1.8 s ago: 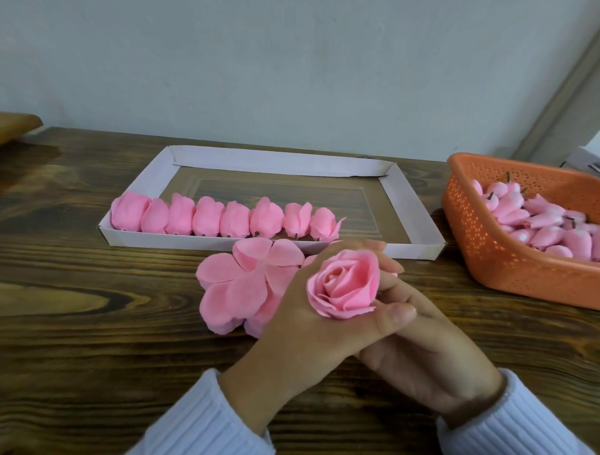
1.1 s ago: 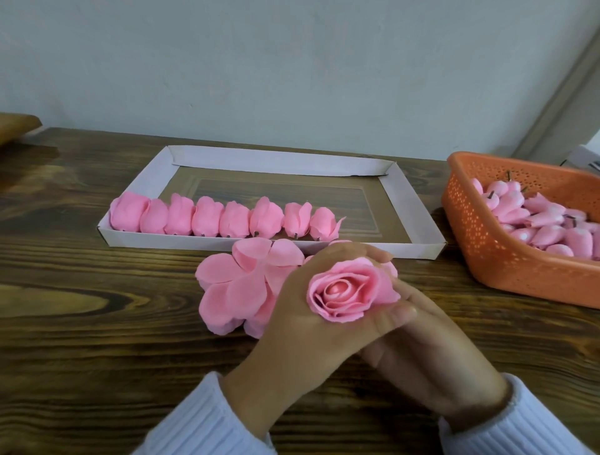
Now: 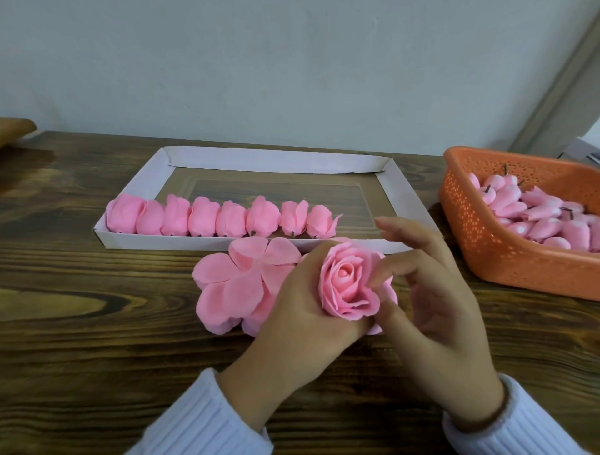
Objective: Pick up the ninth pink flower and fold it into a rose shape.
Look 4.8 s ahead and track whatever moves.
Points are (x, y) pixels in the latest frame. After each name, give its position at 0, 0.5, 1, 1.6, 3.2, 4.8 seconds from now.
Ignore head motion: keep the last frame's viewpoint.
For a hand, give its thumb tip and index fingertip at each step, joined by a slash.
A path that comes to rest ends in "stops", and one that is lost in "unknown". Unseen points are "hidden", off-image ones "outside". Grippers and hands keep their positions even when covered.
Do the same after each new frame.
pink rose: (349, 280) (346, 276) (344, 273) (343, 285) (343, 293) (337, 277)
left hand: (385, 312)/(374, 261) (379, 307)/(370, 269) (379, 299)/(367, 270) (384, 319)/(384, 260) (411, 321)/(413, 283) (382, 305)/(371, 271)
right hand: (372, 288)/(364, 276) (370, 285)/(368, 278) (376, 287)/(373, 286) (370, 281)/(371, 278) (350, 297)/(308, 269) (370, 304)/(331, 290)

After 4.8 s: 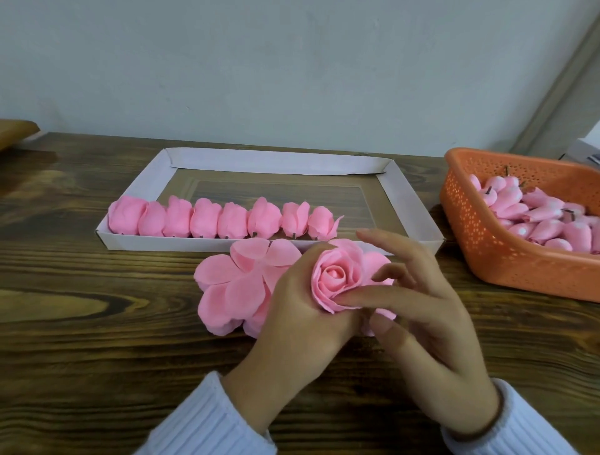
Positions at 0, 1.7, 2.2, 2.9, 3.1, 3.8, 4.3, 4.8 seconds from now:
pink rose: (338, 278) (344, 281) (346, 288) (328, 281) (330, 283) (348, 300) stops
left hand: (383, 305)/(372, 272) (387, 323)/(373, 269) (384, 326)/(396, 285) (381, 284)/(372, 267) (387, 295)/(377, 279) (404, 314)/(386, 282) (410, 311)/(401, 291) (397, 304)/(403, 292)
right hand: (371, 305)/(333, 290) (370, 291)/(367, 288) (374, 288)/(365, 283) (349, 299)/(351, 333) (345, 305)/(352, 342) (362, 315)/(318, 291) (356, 299)/(308, 281) (362, 299)/(315, 290)

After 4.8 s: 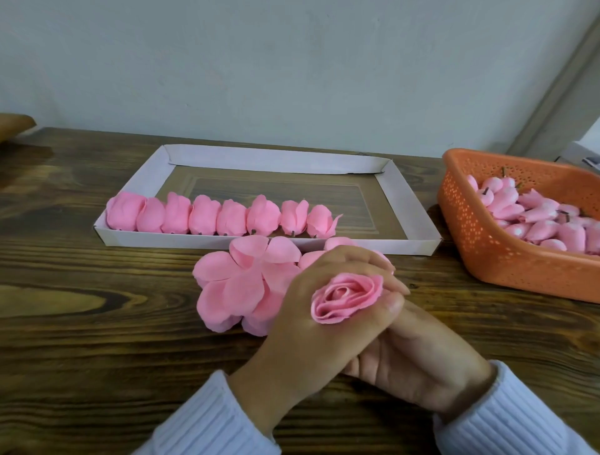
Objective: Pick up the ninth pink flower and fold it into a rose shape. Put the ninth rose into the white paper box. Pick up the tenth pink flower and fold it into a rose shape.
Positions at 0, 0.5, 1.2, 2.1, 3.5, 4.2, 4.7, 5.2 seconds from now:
pink rose: (346, 297) (343, 297) (330, 290) (329, 287) (351, 217) stops
left hand: (396, 300)/(403, 289) (396, 296)/(400, 282) (384, 285)/(393, 282) (383, 291)/(389, 286) (288, 246)/(303, 221) (293, 241)/(316, 229) (313, 257)/(318, 240) (313, 261)/(322, 245)
right hand: (362, 295)/(316, 286) (349, 289)/(310, 277) (350, 301)/(307, 267) (354, 316)/(318, 276) (351, 214)/(348, 190) (362, 168)/(358, 160) (512, 241)/(502, 244) (490, 235)/(488, 246)

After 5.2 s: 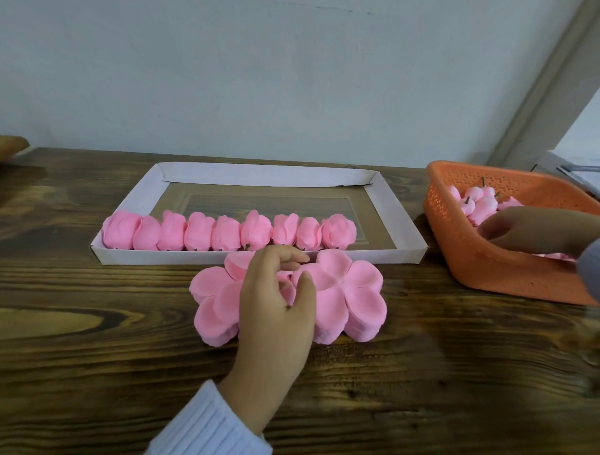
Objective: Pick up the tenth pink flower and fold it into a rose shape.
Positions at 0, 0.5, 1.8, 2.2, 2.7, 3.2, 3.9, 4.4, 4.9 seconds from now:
pink flower bud with stem: hidden (425, 217) (383, 258) (383, 259) (382, 259) (379, 270) (373, 266) (369, 271) (354, 287)
pink five-petal sheet: (343, 288) (343, 288) (343, 288) (343, 288) (343, 288) (335, 278) (327, 270) (339, 275) (358, 283)
left hand: (306, 274)/(313, 259) (305, 293)/(308, 268) (304, 282)/(311, 269) (304, 281)/(308, 270) (300, 280)/(306, 275) (326, 256)/(321, 262) (286, 239)/(299, 249) (327, 243)/(327, 256) (335, 257)/(312, 211)
right hand: (473, 242)/(472, 253) (423, 194)/(410, 199) (376, 254)/(368, 247) (377, 254)/(370, 245) (376, 254)/(368, 247) (359, 275)/(366, 259) (359, 276)/(360, 249) (353, 284)/(357, 258) (347, 303)/(344, 270)

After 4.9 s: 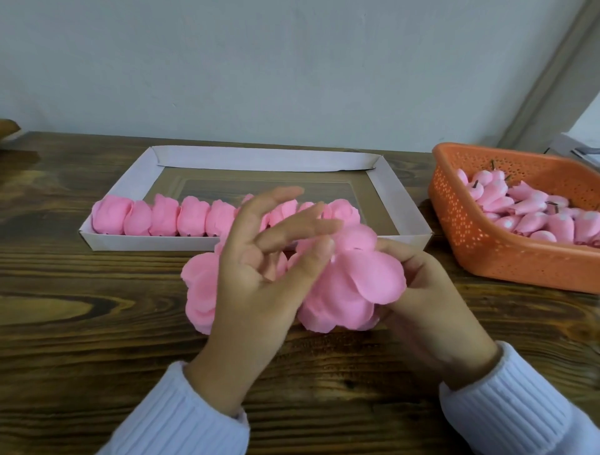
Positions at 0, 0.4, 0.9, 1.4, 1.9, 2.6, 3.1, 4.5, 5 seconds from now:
pink flower bud with stem: (352, 274) (336, 290) (308, 272) (338, 292) (343, 298) (352, 286) (417, 263) (406, 263) (406, 262)
pink five-petal sheet: (356, 269) (344, 300) (311, 275) (339, 296) (342, 301) (352, 289) (417, 266) (406, 266) (406, 265)
pink five-petal sheet: (208, 279) (208, 279) (208, 279) (208, 279) (208, 279) (208, 279) (208, 279) (275, 253) (284, 233)
left hand: (330, 241)/(305, 191) (388, 287)/(367, 210) (337, 258)/(324, 215) (371, 307)/(357, 210) (375, 302)/(358, 212) (383, 302)/(348, 208) (364, 301)/(352, 206) (263, 229)/(268, 243) (296, 245)/(279, 216)
right hand: (344, 291)/(341, 256) (326, 305)/(299, 265) (365, 270)/(350, 246) (341, 283)/(336, 270) (344, 281)/(333, 277) (317, 316)/(309, 260) (385, 272)/(384, 261) (366, 271)/(368, 265) (368, 269)/(369, 263)

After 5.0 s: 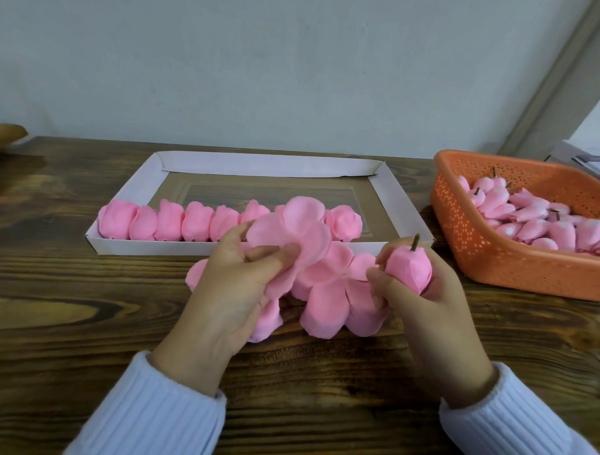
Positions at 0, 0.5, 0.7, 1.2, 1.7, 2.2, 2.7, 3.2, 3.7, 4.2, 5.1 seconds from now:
pink flower bud with stem: (409, 268) (408, 268) (411, 274) (401, 276) (401, 272) (414, 271) (359, 301) (363, 298) hidden hidden hidden
pink five-petal sheet: (409, 271) (408, 270) (411, 277) (401, 278) (401, 274) (414, 273) (359, 302) (363, 300) hidden hidden hidden
pink five-petal sheet: (289, 239) (284, 239) (275, 250) (292, 277) (333, 277) (324, 259) (346, 247) (359, 269) (373, 290) (375, 303) (341, 295)
left hand: (301, 250)/(283, 222) (305, 242)/(323, 254) (309, 245)/(325, 245) (320, 228)/(335, 256) (352, 272)/(316, 270) (318, 257)/(303, 243) (333, 253)/(330, 228) (343, 265)/(358, 250) (349, 305)/(378, 255) (365, 271)/(374, 229) (360, 283)/(334, 202)
right hand: (371, 275)/(372, 269) (370, 273)/(371, 268) (368, 285)/(373, 274) (354, 284)/(356, 269) (357, 273)/(360, 272) (370, 265)/(376, 262) (321, 316)/(347, 339) (327, 317)/(346, 336) (360, 332)/(361, 360) (352, 360)/(355, 310) (350, 276)/(355, 271)

